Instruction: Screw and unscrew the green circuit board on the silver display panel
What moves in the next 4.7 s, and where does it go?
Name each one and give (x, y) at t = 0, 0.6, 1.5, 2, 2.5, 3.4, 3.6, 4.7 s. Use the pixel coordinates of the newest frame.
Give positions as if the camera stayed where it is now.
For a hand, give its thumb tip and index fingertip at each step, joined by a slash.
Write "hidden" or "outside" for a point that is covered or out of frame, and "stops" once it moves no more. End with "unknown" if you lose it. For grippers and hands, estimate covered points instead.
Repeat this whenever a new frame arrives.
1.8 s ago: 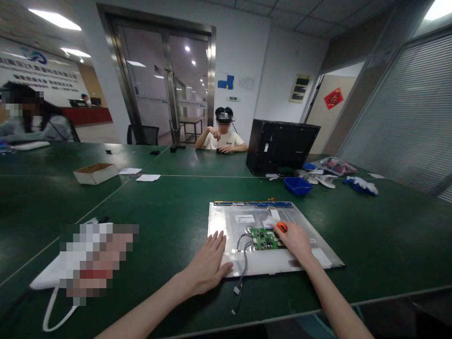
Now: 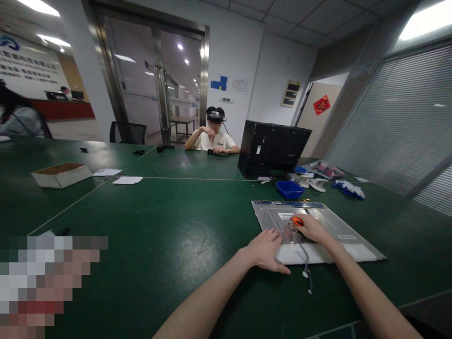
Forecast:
silver display panel: (309, 231) (309, 230) (320, 225) (353, 225) (346, 228) (224, 269) (209, 277) (189, 280)
green circuit board: (306, 236) (312, 231) (326, 227) (364, 226) (357, 230) (234, 265) (225, 264) (200, 276)
orange-handled screwdriver: (297, 221) (317, 236) (283, 224) (324, 223) (308, 229) outside (189, 306) (240, 261)
left hand: (293, 277)/(284, 238) (291, 274)/(276, 232) (286, 262)/(279, 248) (265, 290)/(263, 278) (233, 314)/(238, 293) (200, 237)/(206, 232) (188, 244)/(196, 234) (158, 260)/(168, 254)
right hand: (294, 225)/(294, 224) (312, 238)/(311, 239) (280, 224)/(287, 227) (322, 226)/(325, 229) (306, 231)/(311, 237) outside/(137, 333) (186, 311)/(184, 286) (236, 262)/(235, 258)

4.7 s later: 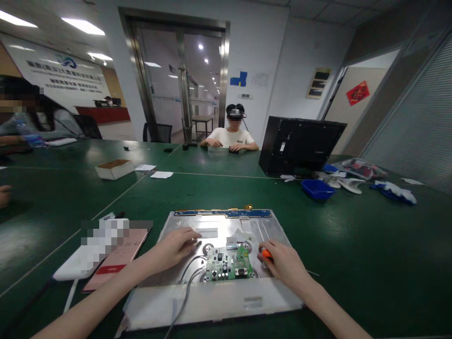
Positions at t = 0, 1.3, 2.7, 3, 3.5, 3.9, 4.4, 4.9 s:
silver display panel: (222, 264) (221, 262) (221, 262) (221, 262) (221, 262) (221, 262) (223, 261) (224, 252)
green circuit board: (229, 263) (228, 263) (229, 263) (227, 242) (225, 238) (229, 263) (228, 263) (231, 254)
orange-handled screwdriver: (267, 254) (250, 235) (259, 274) (258, 247) (258, 240) (268, 268) (261, 282) (271, 255)
left hand: (195, 244)/(202, 240) (200, 261)/(206, 266) (201, 260)/(212, 250) (207, 247)/(211, 249) (207, 245)/(210, 250) (200, 266)/(211, 249) (204, 283)/(209, 247) (210, 271)/(213, 239)
right hand: (263, 255)/(261, 251) (252, 239)/(249, 239) (257, 267)/(241, 260) (251, 248)/(246, 251) (249, 242)/(246, 246) (263, 270)/(249, 257) (250, 283)/(246, 260) (260, 253)/(251, 238)

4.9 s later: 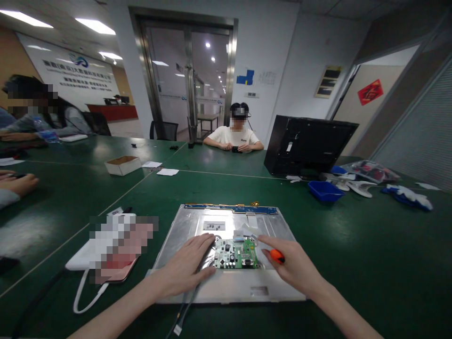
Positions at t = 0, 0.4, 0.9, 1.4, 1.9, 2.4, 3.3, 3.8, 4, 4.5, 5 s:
orange-handled screwdriver: (277, 256) (268, 216) (260, 213) (238, 191) (238, 199) (241, 198) (246, 200) (240, 204) stops
left hand: (214, 269)/(217, 238) (213, 226)/(215, 221) (211, 228)/(211, 229) (218, 237)/(218, 238) (219, 238)/(220, 240) (218, 237)/(219, 239) (218, 237)/(219, 239) (217, 240)/(220, 241) stops
right hand: (266, 253)/(257, 238) (273, 200)/(260, 214) (263, 197)/(254, 209) (235, 179)/(233, 188) (228, 195)/(234, 203) (232, 195)/(237, 201) (237, 204)/(244, 207) (236, 213)/(235, 209) stops

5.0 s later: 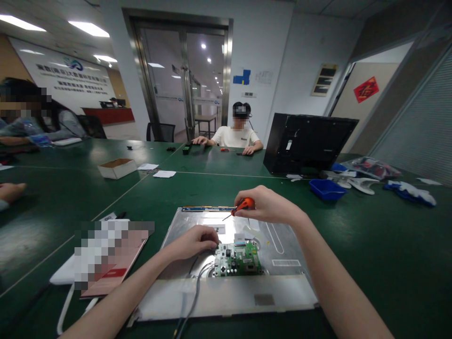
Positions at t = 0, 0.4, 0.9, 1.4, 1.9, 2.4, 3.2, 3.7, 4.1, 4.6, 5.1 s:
orange-handled screwdriver: (242, 206) (240, 207) (241, 207) (239, 208) (236, 207) (226, 213) (224, 212) (221, 213) stops
right hand: (238, 216)/(238, 210) (237, 216)/(237, 210) (236, 217)/(236, 211) (236, 218)/(236, 211) (230, 215)/(234, 208) (218, 220)/(225, 209) (214, 217)/(222, 207) (216, 224)/(215, 209) (221, 220)/(219, 209) (214, 223)/(214, 211) (216, 220)/(216, 212)

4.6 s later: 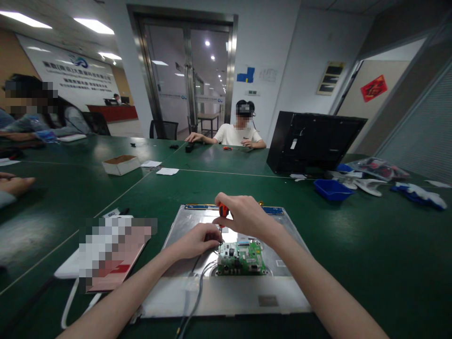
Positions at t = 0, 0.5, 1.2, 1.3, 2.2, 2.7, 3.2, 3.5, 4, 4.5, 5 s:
right hand: (218, 222)/(218, 209) (220, 219)/(220, 210) (221, 221)/(222, 211) (225, 223)/(222, 213) (220, 221)/(221, 213) (221, 220)/(223, 212) (224, 221)/(223, 214) (228, 224)/(223, 215) (224, 222)/(223, 214) stops

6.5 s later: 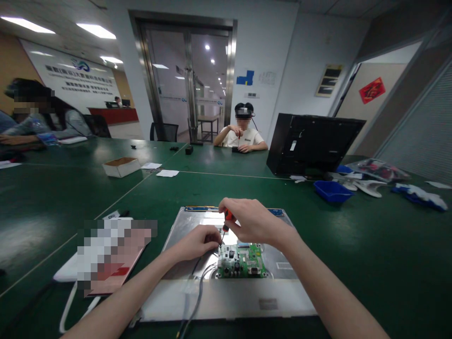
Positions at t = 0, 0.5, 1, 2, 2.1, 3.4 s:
right hand: (228, 222)/(223, 215) (227, 223)/(221, 217) (224, 220)/(222, 215) (215, 222)/(219, 215) (215, 222)/(220, 215) (226, 221)/(221, 213)

